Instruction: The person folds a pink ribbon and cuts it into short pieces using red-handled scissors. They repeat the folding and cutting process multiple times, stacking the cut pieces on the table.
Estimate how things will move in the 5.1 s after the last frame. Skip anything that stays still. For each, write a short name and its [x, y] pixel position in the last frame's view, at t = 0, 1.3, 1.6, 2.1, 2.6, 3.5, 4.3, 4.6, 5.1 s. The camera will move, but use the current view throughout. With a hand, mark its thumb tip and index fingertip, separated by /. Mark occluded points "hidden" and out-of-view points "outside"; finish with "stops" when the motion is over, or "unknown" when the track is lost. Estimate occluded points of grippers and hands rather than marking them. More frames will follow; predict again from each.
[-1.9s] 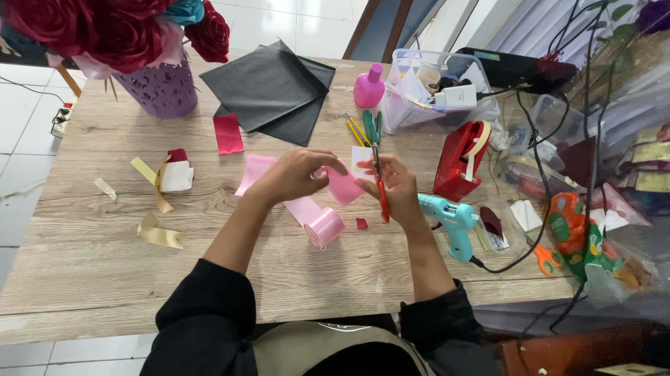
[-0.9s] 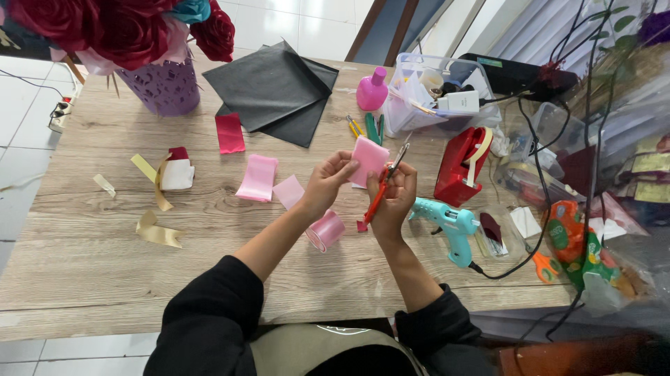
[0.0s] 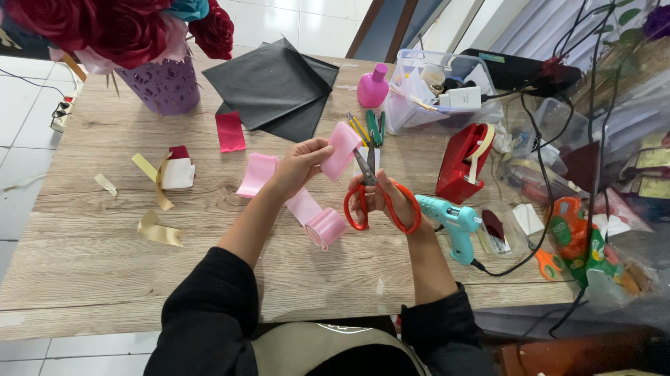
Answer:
red-handled scissors: [377, 192] [373, 189] [375, 188] [375, 187] [378, 187] [361, 200] stops
folded bundle of pink ribbon pieces: [339, 150] [335, 152] [340, 158] [340, 157] [346, 163] [337, 152] [314, 154] [308, 151] [311, 156]
left hand: [333, 149]/[338, 145] [329, 147]/[330, 146] [335, 153]/[336, 153] [333, 151]/[334, 152] [341, 159]/[342, 162] [337, 148]/[333, 151] [293, 135]/[310, 143] [307, 143]/[317, 148] [317, 155]/[320, 156]
right hand: [381, 170]/[348, 186] [384, 162]/[351, 186] [389, 166]/[350, 187] [391, 163]/[353, 185] [401, 163]/[362, 167] [355, 170]/[357, 172] [331, 149]/[336, 147] [300, 166]/[308, 151] [319, 190]/[305, 120]

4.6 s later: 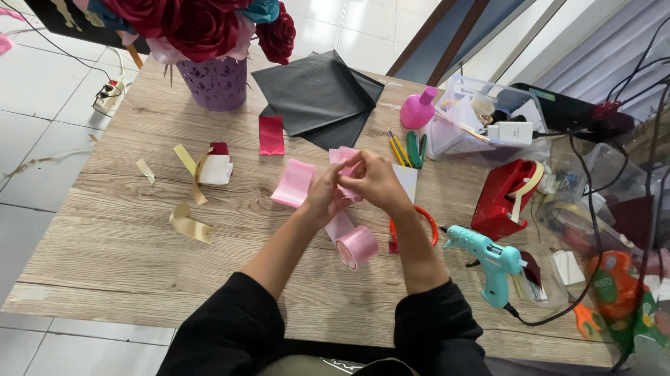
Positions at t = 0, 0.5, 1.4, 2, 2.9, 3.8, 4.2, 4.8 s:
folded bundle of pink ribbon pieces: [347, 167] [351, 173] [289, 184] [302, 175] [296, 183] stops
roll of pink ribbon: [357, 248] [357, 248] [357, 248] [357, 248] [367, 243] [367, 237] [367, 239] [358, 269]
left hand: [345, 159]/[353, 164] [355, 172]/[356, 173] [286, 173]/[273, 165] [311, 186]/[288, 162] [397, 224]/[395, 193] [363, 260]/[372, 181] [371, 256]/[373, 188] [388, 187]/[379, 161]
right hand: [337, 181]/[347, 167] [354, 208]/[351, 136] [307, 172]/[306, 145] [349, 199]/[346, 187] [410, 181]/[415, 180] [430, 170]/[434, 172] [419, 172]/[423, 172] [398, 191]/[415, 194]

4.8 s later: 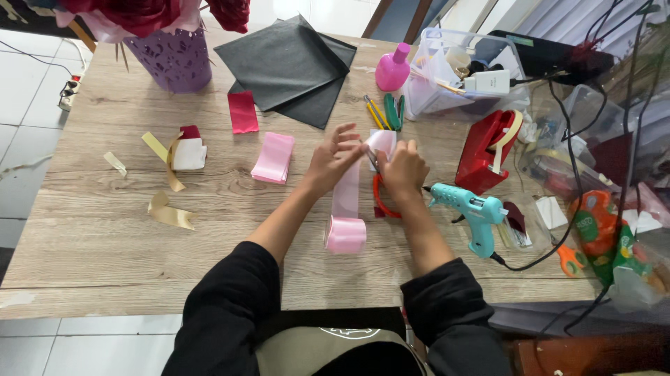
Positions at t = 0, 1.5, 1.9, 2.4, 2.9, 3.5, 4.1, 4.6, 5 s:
roll of pink ribbon: [347, 235] [343, 251] [343, 251] [343, 251] [343, 250] [343, 242] [343, 213] [342, 204] [343, 203]
small white card: [379, 141] [355, 123] [355, 124] [356, 124] [357, 123] [356, 124] [357, 133] [356, 128] [354, 125]
left hand: [366, 149]/[355, 124] [342, 134]/[338, 119] [342, 135]/[339, 120] [343, 134]/[340, 118] [343, 133]/[340, 120] [346, 134]/[350, 134] [349, 141]/[352, 139] [356, 140]/[352, 128] [354, 142]/[352, 135]
right hand: [379, 153]/[396, 155] [364, 133]/[364, 124] [365, 133]/[364, 127] [366, 133]/[364, 127] [364, 132]/[365, 128] [367, 129]/[368, 127] [374, 128]/[368, 126] [364, 142]/[365, 135] [363, 144]/[364, 135]

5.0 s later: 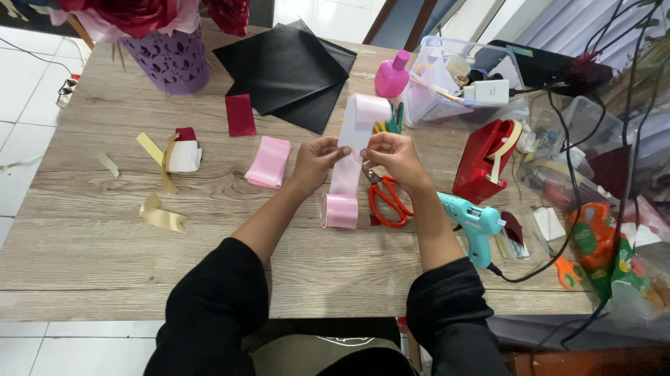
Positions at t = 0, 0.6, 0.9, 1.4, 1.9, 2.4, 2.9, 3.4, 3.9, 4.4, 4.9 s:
small white card: [354, 133] [368, 150] [359, 141] hidden hidden hidden hidden hidden hidden hidden hidden
left hand: [353, 150]/[351, 142] [360, 165]/[362, 157] [356, 159]/[356, 151] [356, 154]/[358, 144] [353, 159]/[351, 133] [353, 152]/[354, 145] [354, 153]/[355, 146] [361, 171]/[366, 161] [361, 170]/[364, 165] [361, 173]/[364, 167] [354, 156]/[355, 152]
right hand: [362, 153]/[363, 144] [379, 128]/[413, 100] [387, 129]/[383, 119] [360, 145]/[374, 130] [355, 158]/[385, 110] [355, 155]/[393, 102] [358, 156]/[392, 102] [379, 127]/[404, 149] [387, 124]/[405, 152] [384, 128]/[402, 151] [396, 134]/[395, 124]

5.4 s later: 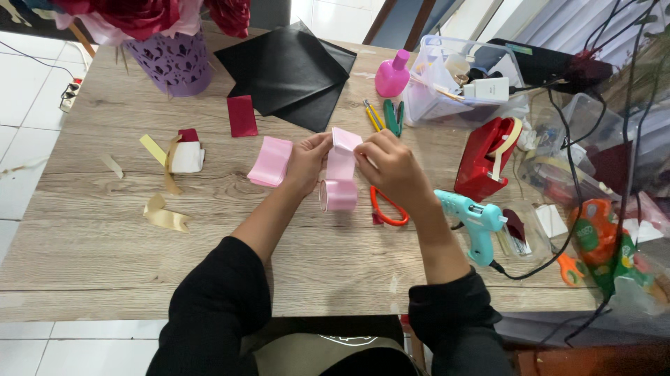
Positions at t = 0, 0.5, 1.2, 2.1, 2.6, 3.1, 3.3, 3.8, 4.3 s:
roll of pink ribbon: [339, 194] [349, 202] [354, 228] [358, 268] [357, 253] [357, 230] [357, 230] [355, 208] [359, 208]
left hand: [335, 137]/[340, 133] [327, 129]/[343, 138] [359, 168]/[364, 141] [360, 164]/[365, 126] [348, 151]/[357, 151] [359, 166]/[361, 141] [360, 168]/[361, 132] [345, 147]/[357, 147] [355, 167]/[337, 124]
right hand: [355, 153]/[356, 155] [351, 154]/[359, 163] [382, 128]/[381, 118] [387, 136]/[384, 129] [362, 167]/[362, 165] [366, 175]/[363, 168] [387, 142]/[383, 114] [371, 148]/[372, 151] [363, 173]/[364, 166]

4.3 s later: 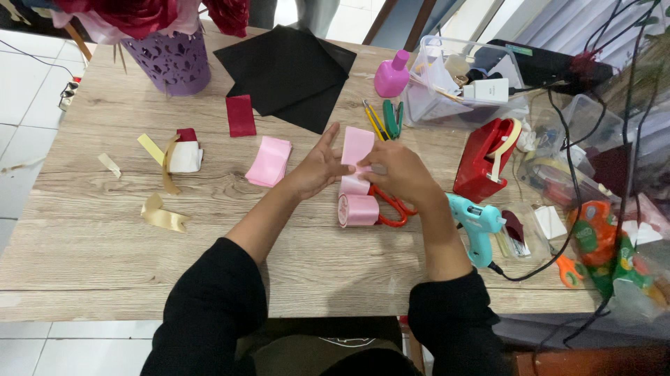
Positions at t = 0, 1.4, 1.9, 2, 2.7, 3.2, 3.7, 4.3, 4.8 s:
roll of pink ribbon: [358, 210] [353, 258] [350, 254] [350, 252] [348, 241] [347, 237] [354, 222] [349, 224] [349, 225]
left hand: [354, 169]/[336, 126] [359, 190]/[362, 138] [371, 192]/[383, 175] [371, 194]/[379, 178] [376, 193]/[375, 168] [366, 169]/[373, 175] [358, 145]/[368, 155] [376, 179]/[392, 166] [372, 177]/[384, 161]
right hand: [362, 175]/[363, 168] [380, 133]/[395, 149] [386, 129]/[408, 154] [388, 129]/[409, 156] [400, 121]/[418, 151] [404, 120]/[423, 151] [352, 159]/[365, 178] [376, 134]/[401, 157] [379, 133]/[400, 156]

